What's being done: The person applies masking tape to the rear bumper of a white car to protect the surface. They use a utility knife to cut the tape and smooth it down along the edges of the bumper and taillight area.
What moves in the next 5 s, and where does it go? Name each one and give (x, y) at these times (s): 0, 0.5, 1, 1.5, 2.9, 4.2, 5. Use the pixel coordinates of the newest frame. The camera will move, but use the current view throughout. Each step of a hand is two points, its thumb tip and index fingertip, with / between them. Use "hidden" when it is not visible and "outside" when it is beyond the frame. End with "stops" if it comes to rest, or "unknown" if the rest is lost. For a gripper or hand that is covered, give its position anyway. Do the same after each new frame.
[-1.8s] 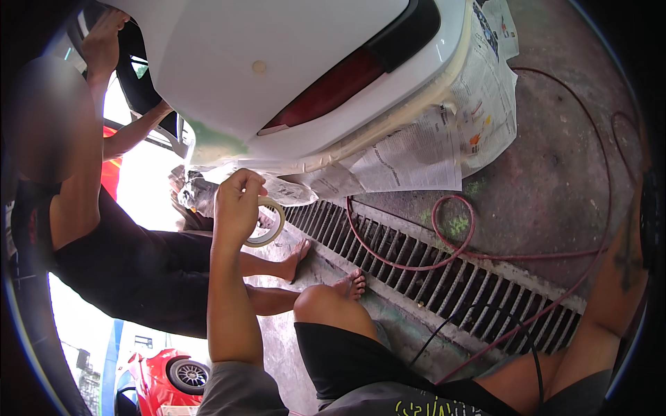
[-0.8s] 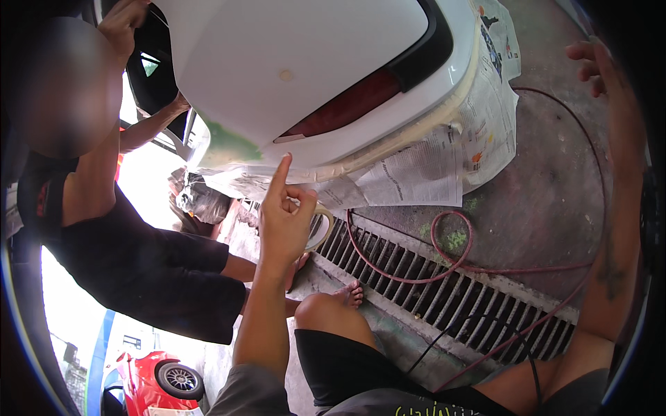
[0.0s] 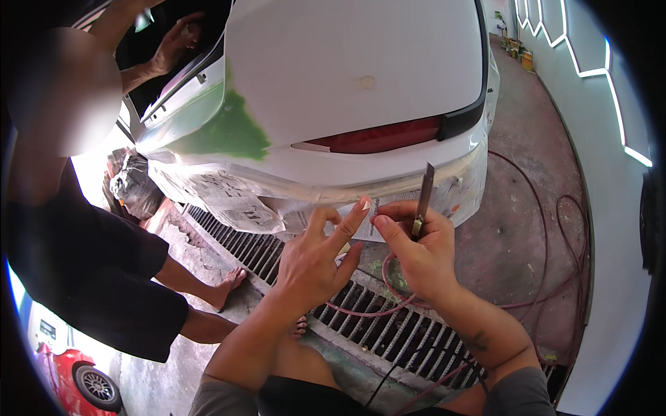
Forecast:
roll of masking tape: (342, 253) hidden hidden hidden hidden (311, 261) (318, 263)
utility knife: (423, 206) (394, 209) (373, 207) (382, 203) (379, 203) (353, 213) (313, 232)
small piece of masking tape: (365, 204) (355, 206) (339, 207) (344, 210) (344, 208) hidden hidden
left hand: (357, 247)/(366, 198) (357, 257)/(353, 203) (335, 252)/(337, 208) (332, 251)/(343, 210) (325, 252)/(339, 204) (306, 229)/(310, 227) (303, 222)/(319, 217)
right hand: (378, 221)/(378, 215) (346, 215)/(354, 212) (329, 209)/(339, 202) (335, 216)/(346, 211) (346, 209)/(344, 214) (324, 226)/(326, 227) (325, 233)/(331, 225)

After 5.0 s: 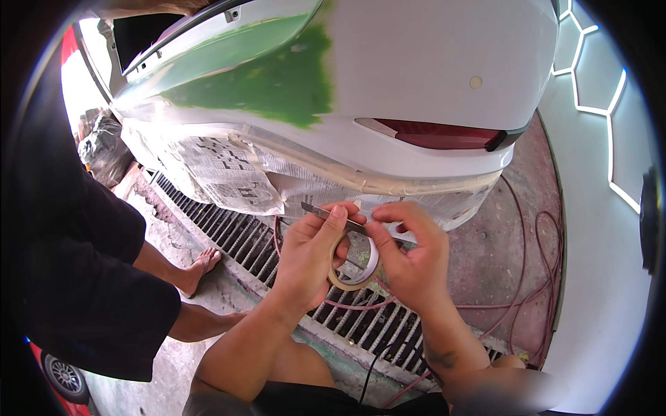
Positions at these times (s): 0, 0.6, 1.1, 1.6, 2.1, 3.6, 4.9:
roll of masking tape: (354, 260) (350, 255) (345, 254) (327, 255) stops
utility knife: (352, 225) (338, 223) (331, 220) (308, 220) stops
small piece of masking tape: hidden (367, 207) (366, 163) (365, 120) (363, 121) (362, 124) hidden
left hand: (340, 211)/(356, 207) (353, 220)/(362, 210) (342, 210)/(346, 198) (320, 211)/(328, 197) (320, 216)/(328, 203) (325, 221)/(332, 208) (320, 216)/(329, 201)
right hand: (370, 227)/(377, 219) (370, 212)/(370, 215) (376, 142)/(371, 150) (365, 126)/(367, 133) (363, 129)/(365, 134) (360, 132)/(363, 134) (364, 127)/(366, 132)

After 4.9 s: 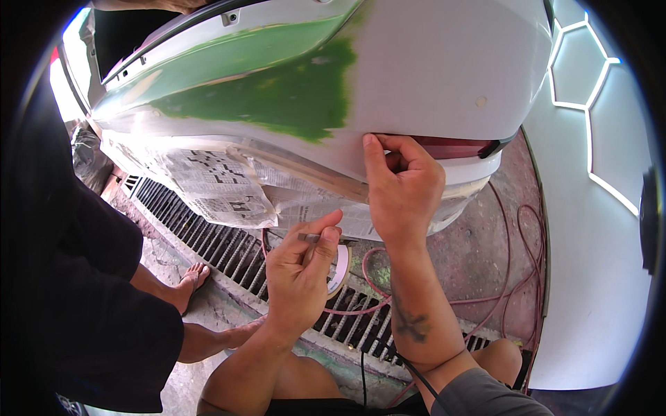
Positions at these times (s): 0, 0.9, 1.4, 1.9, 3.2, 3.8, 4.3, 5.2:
roll of masking tape: (338, 269) (341, 266) (337, 262) (338, 263) (335, 267) (337, 266) (340, 264) (356, 271)
utility knife: (317, 238) (320, 236) (317, 233) (316, 233) (313, 237) (314, 237) (320, 234) (332, 229)
left hand: (330, 230)/(335, 214) (333, 228)/(337, 212) (329, 225)/(335, 209) (329, 225)/(334, 210) (326, 229)/(331, 213) (325, 230)/(330, 213) (331, 227)/(335, 211) (341, 221)/(352, 208)
right hand: (370, 140)/(371, 144) (377, 144)/(385, 142) (379, 144)/(386, 143) (368, 147)/(374, 143) (369, 141)/(377, 142) (383, 142)/(391, 145) (376, 139)/(387, 146) (371, 218)/(381, 216)

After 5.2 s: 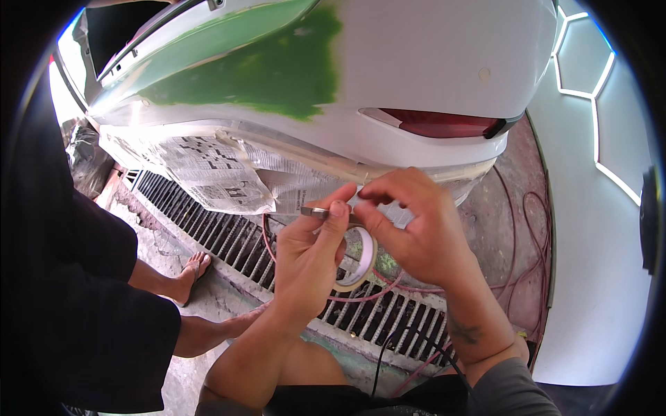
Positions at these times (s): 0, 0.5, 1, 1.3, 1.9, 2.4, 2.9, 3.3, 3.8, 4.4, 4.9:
roll of masking tape: (353, 258) (368, 242) (372, 244) (375, 243) (373, 241) (373, 247) (371, 246) (371, 240) (360, 237) stops
utility knife: (327, 213) (414, 144) (398, 133) (390, 134) (387, 139) (404, 202) (383, 221) (393, 211) (397, 138) stops
left hand: (336, 204)/(349, 190) (395, 228)/(394, 211) (393, 237)/(394, 222) (398, 237)/(397, 219) (395, 235)/(395, 216) (376, 211)/(380, 196) (378, 214)/(381, 203) (386, 217)/(388, 202) (389, 228)/(390, 217) stops
right hand: (367, 200)/(378, 198) (433, 165)/(426, 144) (424, 169)/(412, 136) (419, 170)/(405, 136) (415, 188)/(403, 139) (416, 235)/(408, 204) (393, 249)/(394, 229) (421, 224)/(411, 203) (421, 156)/(410, 133) (419, 152)/(408, 130) (418, 150)/(407, 131)

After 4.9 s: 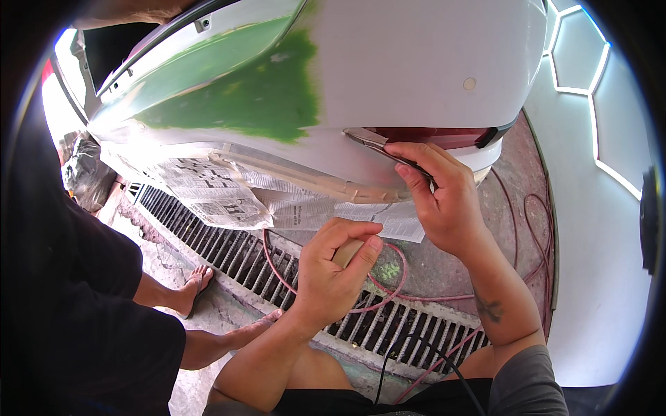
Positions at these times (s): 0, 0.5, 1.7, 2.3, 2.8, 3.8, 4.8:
right hand: (406, 166)/(394, 147) (399, 173)/(387, 152) (406, 168)/(392, 148) (410, 172)/(400, 152) (401, 174)/(390, 154) (403, 165)/(390, 151) (391, 177)/(381, 162)

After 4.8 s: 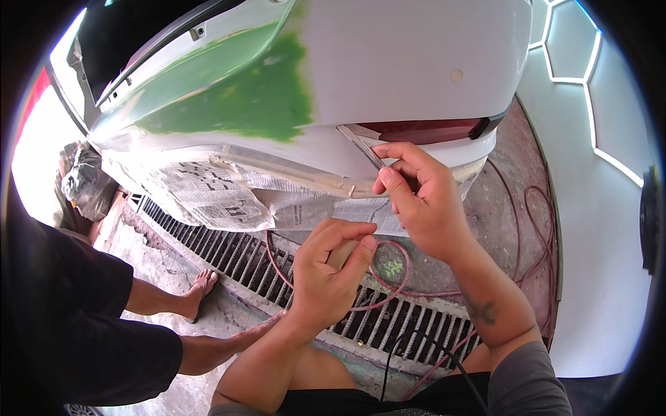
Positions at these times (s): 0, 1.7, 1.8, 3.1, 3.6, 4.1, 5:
roll of masking tape: (342, 254) (382, 223) (381, 224) (414, 254) (417, 243) (413, 242) (409, 244)
utility knife: (373, 157) (518, 184) (514, 182) (472, 295) hidden hidden hidden
left hand: (370, 240)/(371, 230) (406, 166)/(328, 131) (405, 166)/(328, 131) (384, 222)/(377, 215) (405, 263)/(397, 239) (399, 259)/(392, 234) (387, 241)/(386, 234)
right hand: (386, 171)/(376, 157) (510, 191)/(499, 187) (508, 190)/(497, 186) (422, 281)/(413, 259) (408, 275)/(413, 257) (405, 270)/(409, 255) (401, 272)/(403, 256)

